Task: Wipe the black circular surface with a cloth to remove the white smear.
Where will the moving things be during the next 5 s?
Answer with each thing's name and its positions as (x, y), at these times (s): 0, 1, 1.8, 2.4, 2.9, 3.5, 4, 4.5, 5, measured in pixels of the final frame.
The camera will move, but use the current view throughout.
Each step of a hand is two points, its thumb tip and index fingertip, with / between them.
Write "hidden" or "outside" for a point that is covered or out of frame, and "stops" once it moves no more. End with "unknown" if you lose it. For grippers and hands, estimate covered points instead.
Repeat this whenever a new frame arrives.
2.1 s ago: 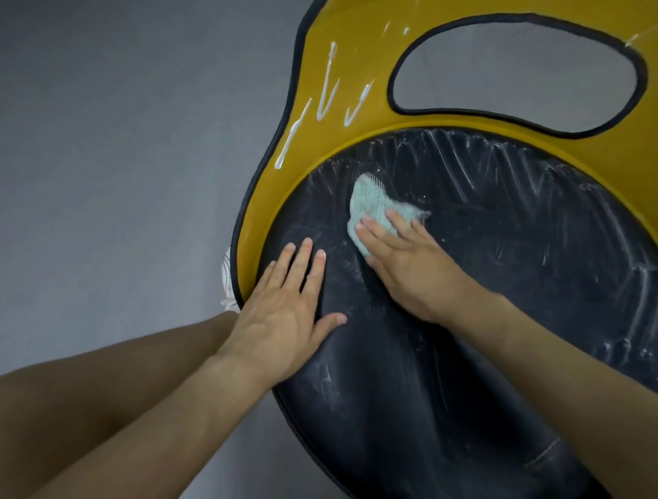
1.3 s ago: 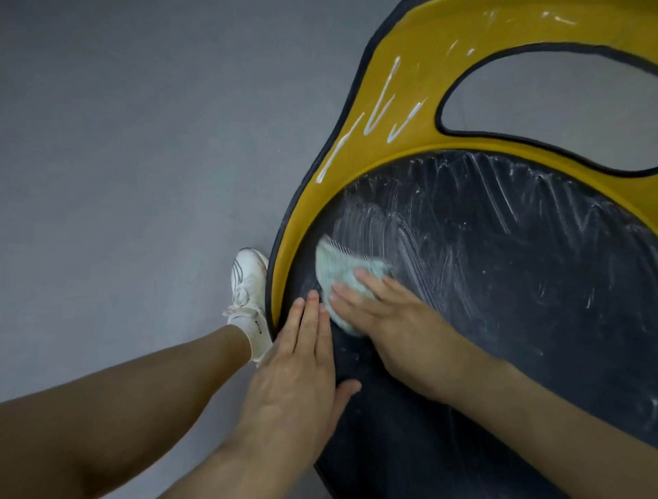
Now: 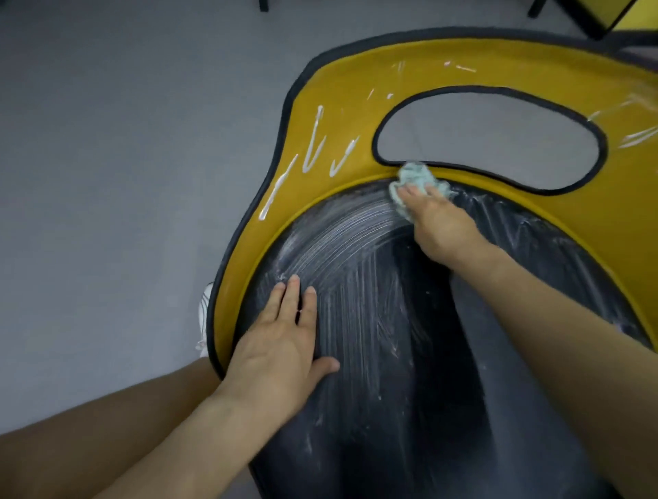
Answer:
light green cloth: (416, 187) (476, 205) (356, 195) (338, 266) (282, 254) (329, 355) (368, 314) (621, 346) (579, 255)
left hand: (341, 347)/(310, 273) (381, 317)/(363, 244) (369, 322)/(356, 249) (340, 336)/(312, 261) (336, 349)/(316, 283) (303, 408)/(283, 330) (336, 392)/(325, 317) (454, 418)/(463, 340) (503, 415)/(518, 343)
right hand: (429, 222)/(402, 187) (490, 244)/(461, 204) (379, 218)/(345, 192) (352, 340)/(327, 295) (295, 282)/(266, 258) (366, 420)/(322, 383) (392, 411)/(360, 345) (635, 397)/(612, 338) (588, 296)/(572, 248)

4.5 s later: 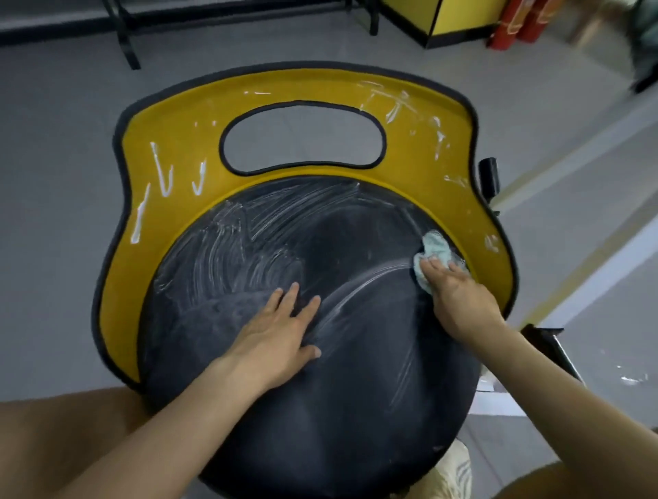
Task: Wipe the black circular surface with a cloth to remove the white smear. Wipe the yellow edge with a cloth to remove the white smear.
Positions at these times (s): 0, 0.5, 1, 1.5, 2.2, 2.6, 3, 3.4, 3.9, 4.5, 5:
light green cloth: (436, 257) (405, 205) (411, 225) (267, 247) (397, 285) stops
green knitted square cloth: hidden hidden hidden hidden outside outside outside outside outside (299, 271) (288, 358)
left hand: (322, 343)/(319, 286) (354, 327)/(353, 274) (333, 323)/(333, 270) (282, 323)/(279, 273) (454, 267)/(456, 213) outside outside outside outside (269, 267)/(275, 255) (253, 371)/(250, 334)
right hand: (441, 286)/(422, 253) (412, 230)/(393, 200) (421, 251)/(397, 220) (289, 292)/(262, 262) (471, 260)/(460, 227) outside outside unknown

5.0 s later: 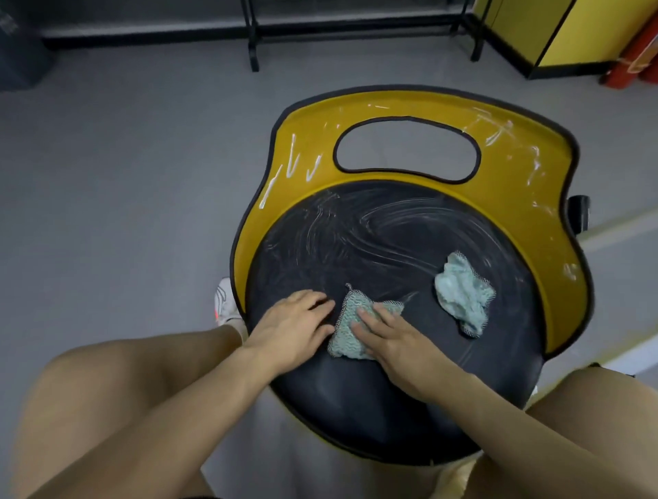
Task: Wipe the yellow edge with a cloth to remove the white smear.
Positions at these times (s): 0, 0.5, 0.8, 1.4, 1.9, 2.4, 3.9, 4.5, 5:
green knitted square cloth: (360, 325) (320, 249) (322, 307) (295, 327) (299, 298) (373, 201) (278, 243) (408, 252) (432, 250)
left hand: (335, 324)/(334, 297) (305, 314)/(292, 269) (298, 326)/(286, 278) (257, 323)/(263, 269) (263, 301)/(260, 250) (316, 286)/(301, 246) (320, 300)/(301, 255) (374, 284)/(362, 240) (379, 280)/(371, 236)
right hand: (369, 346)/(357, 325) (316, 269)/(315, 250) (325, 333)/(315, 308) (301, 351)/(283, 327) (297, 333)/(281, 302) (367, 216)/(366, 198) (286, 248)/(267, 235) (414, 287)/(407, 247) (450, 292)/(430, 247)

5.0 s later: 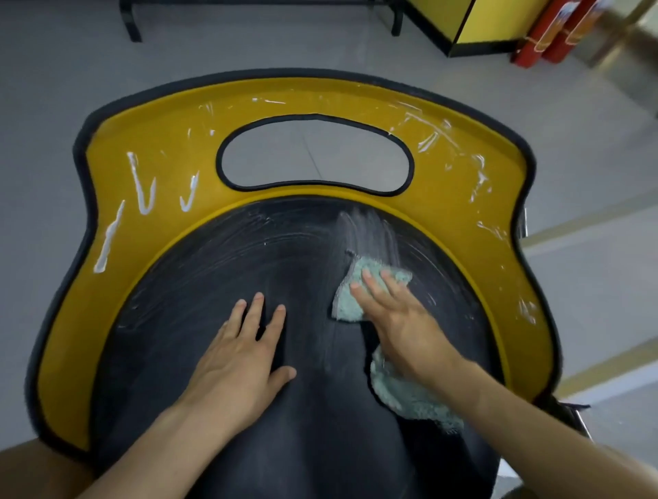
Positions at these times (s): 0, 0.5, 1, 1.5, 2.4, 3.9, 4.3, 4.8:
green knitted square cloth: (367, 288) (400, 250) (441, 316) (463, 335) (344, 213) (211, 276) (210, 249) (196, 226)
left hand: (298, 356)/(282, 291) (328, 352)/(317, 286) (367, 350)/(360, 284) (368, 350)/(365, 284) (280, 362)/(268, 295) (199, 377)/(172, 314) (198, 382)/(171, 316) (206, 393)/(168, 324)
right hand: (393, 343)/(364, 287) (403, 276)/(395, 241) (448, 349)/(438, 300) (477, 388)/(460, 335) (347, 230)/(341, 206) (230, 274)/(206, 242) (198, 299)/(210, 254) (206, 262)/(201, 234)

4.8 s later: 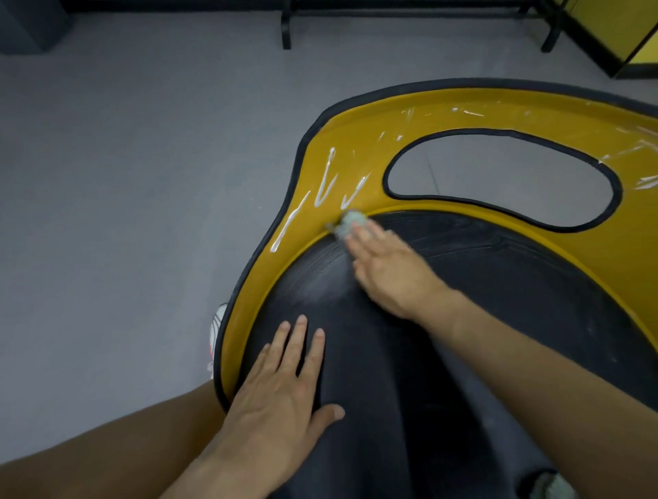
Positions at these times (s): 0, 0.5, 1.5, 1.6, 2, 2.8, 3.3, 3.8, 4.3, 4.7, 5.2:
green knitted square cloth: (351, 225) (579, 264) (598, 362) (642, 331) (409, 288) (331, 272) (299, 266) (395, 226) (493, 230) (362, 290) (483, 218)
left hand: (347, 395)/(322, 316) (364, 364)/(345, 293) (531, 409)/(529, 339) (520, 405)/(517, 337) (410, 375)/(389, 309) (341, 359)/(303, 299) (349, 371)/(311, 302) (353, 360)/(325, 289) (358, 360)/(329, 289) (360, 359)/(331, 289) (365, 357)/(338, 285)
right hand: (356, 263)/(349, 234) (581, 298)/(578, 279) (616, 443)/(597, 375) (643, 394)/(638, 335) (420, 351)/(411, 304) (374, 313)/(340, 282) (327, 305)/(299, 267) (402, 276)/(390, 234) (506, 269)/(492, 230) (404, 336)/(368, 302) (491, 256)/(474, 215)

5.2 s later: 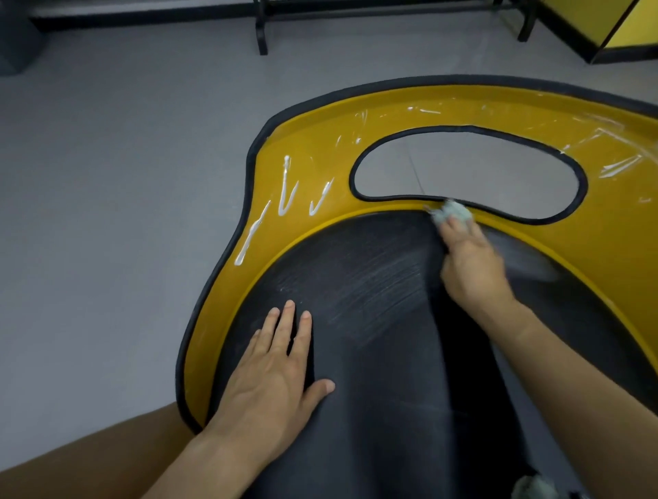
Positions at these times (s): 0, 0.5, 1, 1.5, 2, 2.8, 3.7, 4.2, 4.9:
green knitted square cloth: (452, 215) (244, 296) (440, 229) (621, 354) (444, 308) (266, 272) (242, 254) (247, 245) (257, 224)
left hand: (335, 367)/(304, 295) (325, 389)/(296, 322) (339, 373)/(306, 303) (457, 394)/(446, 318) (395, 406)/(386, 334) (239, 326)/(225, 245) (226, 328)/(218, 231) (235, 303)/(225, 215) (234, 308)/(228, 217)
right hand: (462, 253)/(444, 213) (270, 331)/(231, 311) (471, 261)/(444, 229) (656, 417)/(623, 357) (470, 343)/(451, 294) (282, 295)/(279, 266) (233, 313)/(238, 250) (234, 310)/(240, 250) (249, 256)/(257, 213)

